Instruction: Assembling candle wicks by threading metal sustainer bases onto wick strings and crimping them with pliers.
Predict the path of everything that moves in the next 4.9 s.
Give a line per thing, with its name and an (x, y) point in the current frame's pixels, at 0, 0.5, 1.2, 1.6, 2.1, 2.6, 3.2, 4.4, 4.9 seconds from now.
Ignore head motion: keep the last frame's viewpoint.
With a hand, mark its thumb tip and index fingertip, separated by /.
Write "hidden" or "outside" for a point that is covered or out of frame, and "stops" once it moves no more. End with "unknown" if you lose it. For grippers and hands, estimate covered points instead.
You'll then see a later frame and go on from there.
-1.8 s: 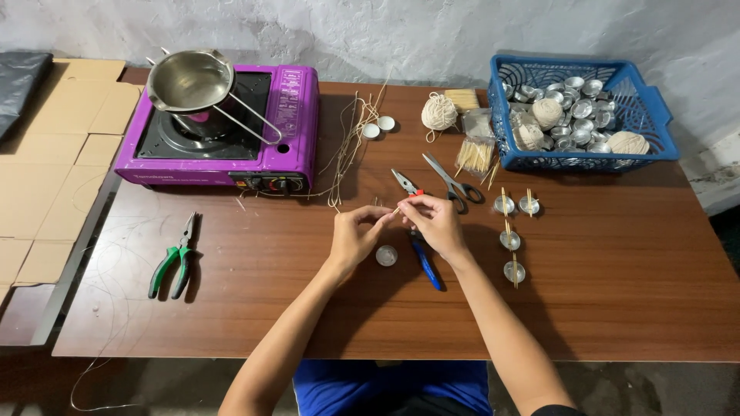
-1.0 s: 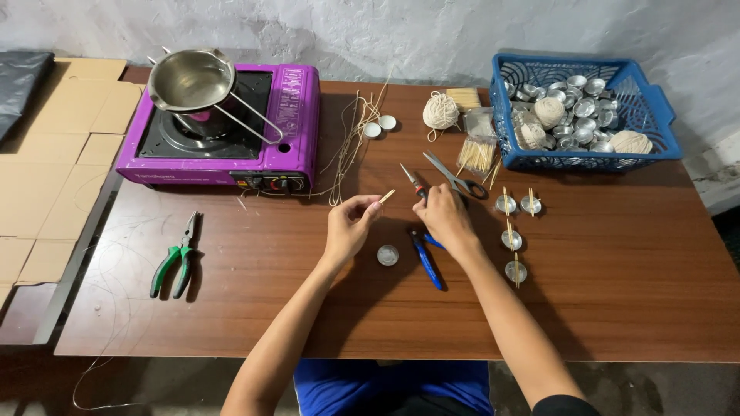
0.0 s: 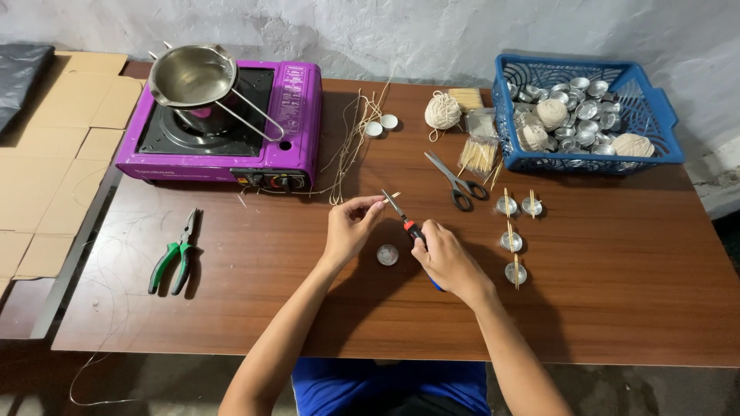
right hand: (417, 242)/(426, 246) (404, 232)/(415, 244) (399, 231)/(413, 250) (403, 232)/(417, 252) (403, 233)/(417, 253) (403, 235)/(418, 255) (401, 233)/(416, 251) (399, 232)/(409, 252) (399, 231)/(407, 252)

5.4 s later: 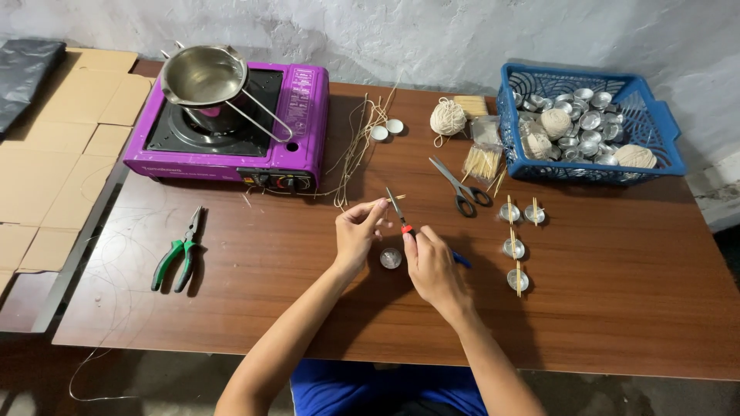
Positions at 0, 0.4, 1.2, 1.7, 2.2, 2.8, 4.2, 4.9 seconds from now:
red and black needle-nose pliers: (406, 228) (406, 228) (405, 227) (406, 226) (425, 197) stops
pair of wooden sticks: (391, 200) (391, 201) (390, 200) (386, 199) (386, 199) (386, 202) (400, 210) (400, 211)
left hand: (386, 203)/(385, 203) (385, 202)/(385, 203) (384, 202)/(384, 203) (382, 201)/(381, 204) (380, 201)/(381, 203) (379, 203)/(380, 200) (322, 208)/(309, 207) (317, 211)/(306, 216)
right hand: (402, 236)/(414, 257) (401, 236)/(412, 255) (399, 236)/(410, 251) (406, 235)/(411, 245) (421, 206)/(439, 216) (411, 207)/(418, 195) (410, 211)/(410, 208) (410, 212)/(409, 211)

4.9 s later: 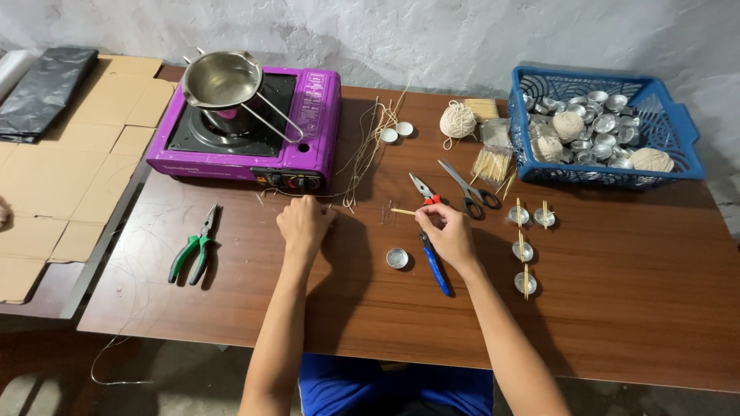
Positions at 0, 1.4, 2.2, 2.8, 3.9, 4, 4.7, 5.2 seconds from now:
pair of wooden sticks: (407, 211) (404, 209) (399, 215) (399, 214) (395, 224) stops
left hand: (327, 210)/(316, 215) (391, 211)/(393, 211) (401, 219)/(398, 221) (398, 216)/(395, 207) (404, 228)/(398, 218) (404, 229)/(397, 220) (405, 226)/(398, 224) (402, 222)/(398, 220)
right hand: (417, 212)/(415, 211) (414, 213)/(415, 213) (408, 220)/(408, 217) (409, 216)/(406, 215) (406, 226)/(403, 228) stops

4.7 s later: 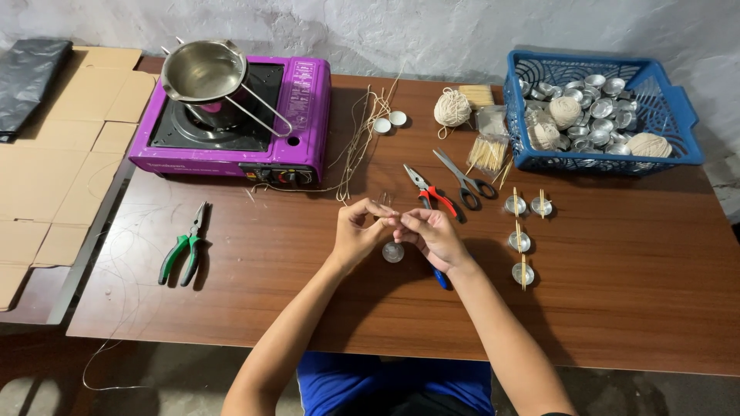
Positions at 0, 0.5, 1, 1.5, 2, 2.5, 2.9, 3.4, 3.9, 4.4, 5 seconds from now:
pair of wooden sticks: (392, 215) (392, 212) (390, 210) (389, 211) (389, 210) (388, 210) (389, 209) (397, 214) (396, 214) (399, 213) (405, 226)
right hand: (401, 217)/(397, 220) (402, 216)/(398, 218) (402, 217)/(398, 218) (402, 218)/(397, 220) (403, 217)/(398, 218) (402, 217)/(398, 218) (402, 216)/(397, 217) (405, 215)/(398, 216) (403, 217)/(397, 218) (406, 209)/(400, 209) (411, 234)/(414, 223)

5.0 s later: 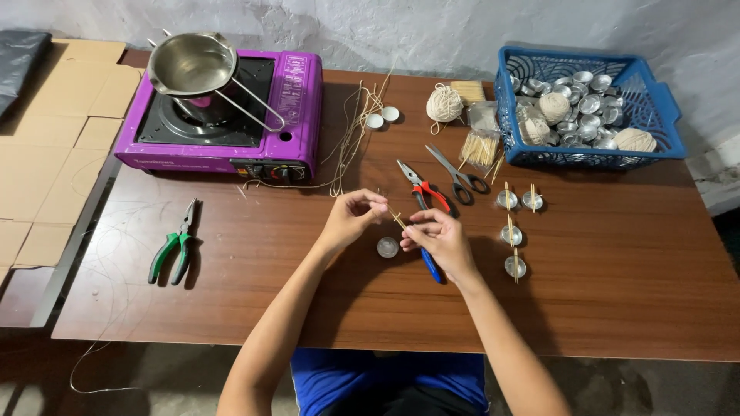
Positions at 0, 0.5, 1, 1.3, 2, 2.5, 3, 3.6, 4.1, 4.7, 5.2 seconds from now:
pair of wooden sticks: (400, 222) (393, 243) (388, 250) (389, 250) (389, 254) (390, 254) (399, 248) (541, 232) (551, 243) stops
aluminium tealight cup: (387, 247) (387, 247) (387, 247) (387, 247) (387, 247) (389, 250) (397, 244) (539, 226) (549, 237) stops
short wick piece: (397, 217) (391, 238) (388, 247) (389, 247) (388, 249) hidden hidden hidden hidden hidden hidden
short thin wire piece: (378, 193) (378, 193) (378, 193) (378, 193) (378, 193) (380, 199) (384, 199) (397, 196) stops
left hand: (390, 208)/(388, 200) (389, 227)/(388, 218) (387, 236)/(387, 223) (389, 236)/(388, 222) (389, 235)/(386, 224) (373, 227)/(372, 224) (376, 226)/(372, 226) (391, 222)/(390, 221) stops
right hand: (406, 229)/(409, 219) (396, 256)/(408, 252) (388, 271)/(405, 261) (389, 271)/(402, 262) (403, 271)/(407, 252) (398, 266)/(382, 241) (406, 258)/(393, 240) (544, 241)/(532, 220) (555, 251)/(541, 233) (554, 250)/(538, 233) (558, 252)/(541, 228)

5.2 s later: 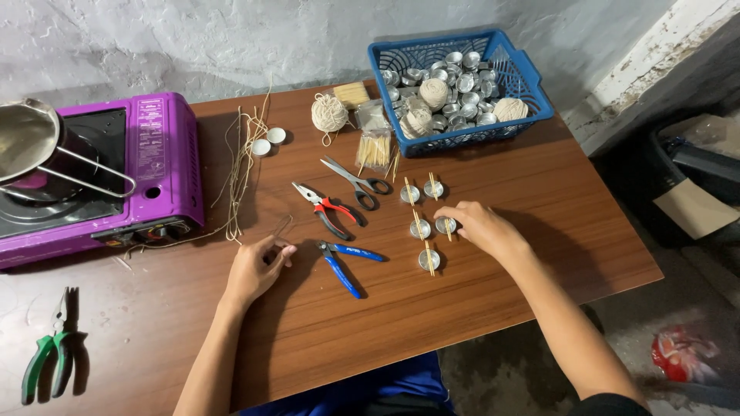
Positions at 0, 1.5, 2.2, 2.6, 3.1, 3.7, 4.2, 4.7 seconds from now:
aluminium tealight cup: hidden (453, 88) (291, 269) (285, 291) stops
short thin wire piece: (284, 225) (282, 222) (282, 209) (281, 217) (279, 228) (283, 232) stops
left hand: (292, 251)/(291, 251) (297, 245)/(294, 228) (273, 225)/(268, 209) (271, 232)/(258, 231) (280, 230)/(279, 225) (283, 237)/(283, 230) (290, 239)/(285, 230) (279, 233)/(280, 226)
right hand: (460, 236)/(440, 217) (454, 83)/(457, 80) (302, 258)/(301, 255) (302, 241)/(305, 231) (280, 233)/(279, 222) (285, 235)/(285, 227) (291, 232)/(292, 221) (287, 240)/(290, 227)

